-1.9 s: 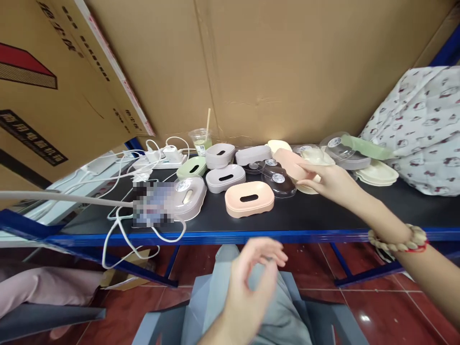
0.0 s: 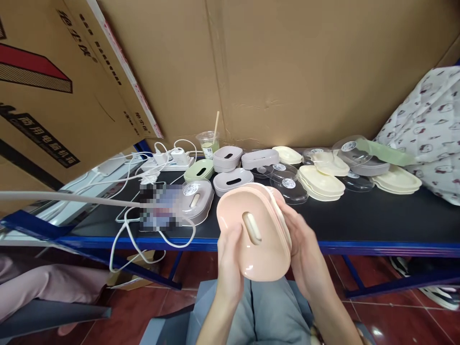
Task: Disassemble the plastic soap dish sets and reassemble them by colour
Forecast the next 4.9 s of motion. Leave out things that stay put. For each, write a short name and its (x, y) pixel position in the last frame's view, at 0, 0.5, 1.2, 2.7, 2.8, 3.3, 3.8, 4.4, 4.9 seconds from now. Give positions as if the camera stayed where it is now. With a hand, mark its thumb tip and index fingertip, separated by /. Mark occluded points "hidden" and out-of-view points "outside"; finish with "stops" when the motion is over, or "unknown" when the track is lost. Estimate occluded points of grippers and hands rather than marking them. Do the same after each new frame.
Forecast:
pink soap dish base: (253, 233) (254, 224) (243, 162) (258, 154) (259, 155) (258, 154) (245, 166) (238, 208) (237, 193)
cream soap dish insert: (280, 211) (253, 220) (242, 160) (257, 153) (259, 154) (258, 152) (244, 164) (237, 205) (237, 191)
clear lid with sticker: (277, 171) (277, 171) hidden (259, 147) (261, 148) (259, 145) (246, 157) (235, 199) (235, 184)
left hand: (237, 220)/(239, 217) (248, 212)/(242, 204) (226, 147)/(234, 148) (259, 140)/(259, 138) (261, 142)/(261, 139) (255, 138)/(256, 140) (204, 205)/(188, 191) (192, 213)/(178, 195) (201, 219)/(189, 198)
right hand: (293, 211)/(268, 199) (262, 217)/(265, 197) unknown

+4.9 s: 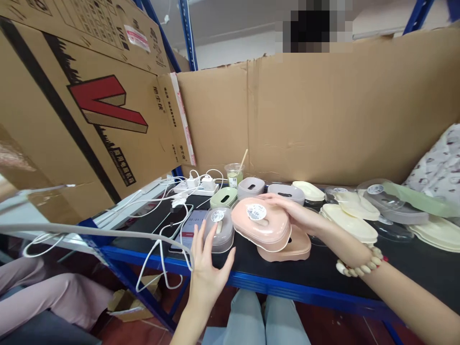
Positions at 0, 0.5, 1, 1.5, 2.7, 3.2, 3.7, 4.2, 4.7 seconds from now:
pink soap dish base: (261, 225) (220, 217) (215, 221) stops
pink soap dish base: (289, 246) (289, 246) (289, 246) (281, 238) (288, 197) (283, 197) (284, 195) (278, 184) (290, 190)
cream soap dish insert: (261, 222) (220, 213) (216, 217) stops
cream soap dish insert: (356, 204) (356, 204) (356, 204) (356, 204) (371, 208) (346, 198) (322, 188) (298, 178) (287, 190)
clear lid with sticker: (259, 216) (219, 208) (214, 211) stops
grey soap dish with clear lid: (218, 230) (222, 241) stops
left hand: (226, 247)/(218, 224) (218, 227)/(205, 207) (201, 219)/(200, 206) (222, 250)/(203, 227) (274, 189)/(282, 188) (270, 188)/(277, 188) (268, 189)/(277, 188) (261, 184)/(269, 179) (274, 181)/(271, 178)

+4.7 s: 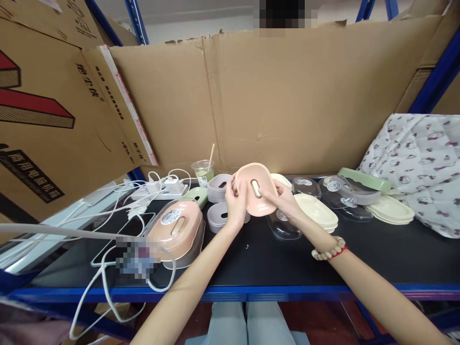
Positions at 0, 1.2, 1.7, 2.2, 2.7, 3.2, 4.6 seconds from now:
pink soap dish base: (256, 189) (266, 212) (266, 206) (262, 200) (253, 194) (262, 199) (269, 197)
cream soap dish insert: (256, 188) (266, 210) (264, 203) (261, 198) (252, 193) (261, 198) (268, 196)
clear lid with sticker: (305, 187) (305, 187) (305, 187) (270, 174) (254, 186) (265, 199) (270, 190)
left hand: (242, 179)/(240, 175) (267, 191)/(253, 206) (254, 183)/(262, 189) (241, 184)/(256, 188) (230, 185)/(243, 185) (266, 188)/(253, 181) (264, 185)/(264, 204)
right hand: (260, 185)/(257, 183) (262, 188)/(263, 193) (286, 188)/(302, 177) (268, 186)/(266, 170) (254, 204)/(247, 185) (270, 177)/(259, 181) (266, 181)/(264, 185)

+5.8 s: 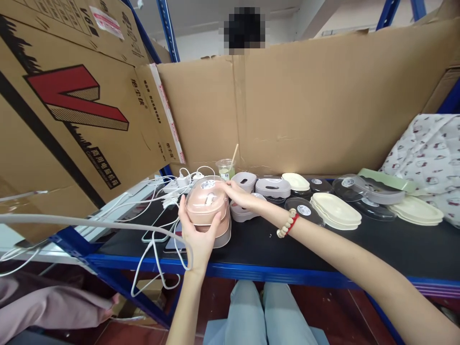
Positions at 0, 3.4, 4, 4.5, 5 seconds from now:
pink soap dish base: (211, 224) (211, 224) (211, 224) (211, 224) (195, 229)
pink soap dish base: (206, 205) (216, 201) (216, 201) (216, 201) (195, 207)
cream soap dish insert: (209, 200) (217, 195) (217, 195) (217, 195) (198, 202)
clear lid with sticker: (207, 196) (217, 189) (217, 189) (217, 189) (196, 196)
grey soap dish with clear lid: (219, 239) (219, 239) (219, 239) (219, 239) (201, 241)
white charging cable: (146, 256) (140, 237) (131, 249) stops
left hand: (218, 211)/(184, 193) (169, 191)/(169, 191) unknown
right hand: (213, 182)/(215, 186) (174, 233)/(183, 207) (178, 266)/(171, 238) (261, 201)/(251, 186) (236, 196)/(229, 180)

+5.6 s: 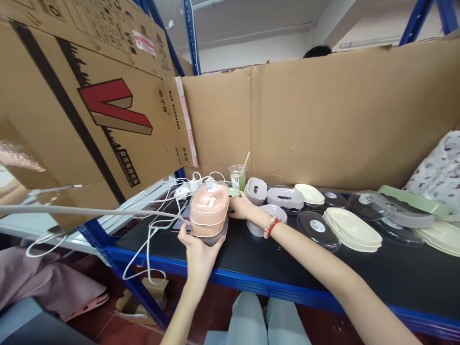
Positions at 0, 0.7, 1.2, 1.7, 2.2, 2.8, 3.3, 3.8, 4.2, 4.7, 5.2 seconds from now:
green soap dish base: (233, 195) (233, 195) (233, 195) (233, 195) (233, 195) (233, 195) (233, 195) (235, 199) (237, 202) (244, 199) (266, 177)
white charging cable: (145, 245) (145, 245) (147, 236) (150, 217) (140, 226) (138, 245) (146, 241) stops
left hand: (221, 233)/(188, 225) (185, 234)/(162, 226) (159, 218)/(167, 218) (164, 190)/(178, 193) (164, 177)/(171, 177) (157, 213)/(145, 206) unknown
right hand: (228, 215)/(225, 208) (230, 228)/(232, 234) (173, 234)/(184, 212) (172, 230)/(181, 206) (164, 256)/(171, 223) (176, 229)/(176, 216) (162, 324)/(162, 295) (235, 213)/(235, 209) (240, 215)/(238, 215) (248, 215)/(244, 208) (270, 194)/(265, 190)

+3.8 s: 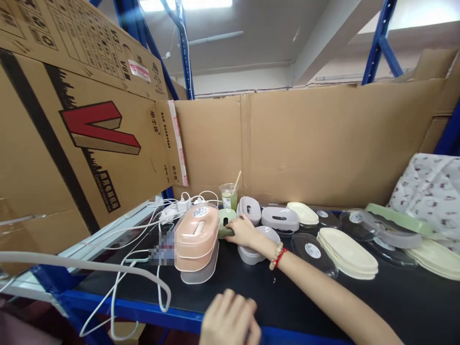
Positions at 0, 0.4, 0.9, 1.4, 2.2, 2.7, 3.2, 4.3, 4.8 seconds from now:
green soap dish base: (226, 222) (228, 226) (235, 223) (257, 198) (264, 201) (255, 201) (259, 200) (276, 219) (268, 216)
cream soap dish insert: (303, 213) (303, 213) (303, 213) (303, 213) (300, 211) (303, 214) (280, 198) (272, 222) (263, 215)
left hand: (235, 298)/(241, 299) (212, 283)/(215, 267) (230, 266)/(225, 252) (235, 208)/(247, 205) (258, 201)/(258, 195) (246, 196)/(253, 194) (247, 199)/(258, 197) (273, 211)/(268, 215) (257, 202)/(261, 204)
right hand: (226, 237)/(226, 232) (232, 240)/(229, 240) (240, 240)/(235, 232) (262, 216)/(257, 213) (290, 203)/(286, 201) (312, 219)/(311, 220) (288, 205)/(289, 193) (276, 209)/(278, 209) (324, 207)/(331, 199)

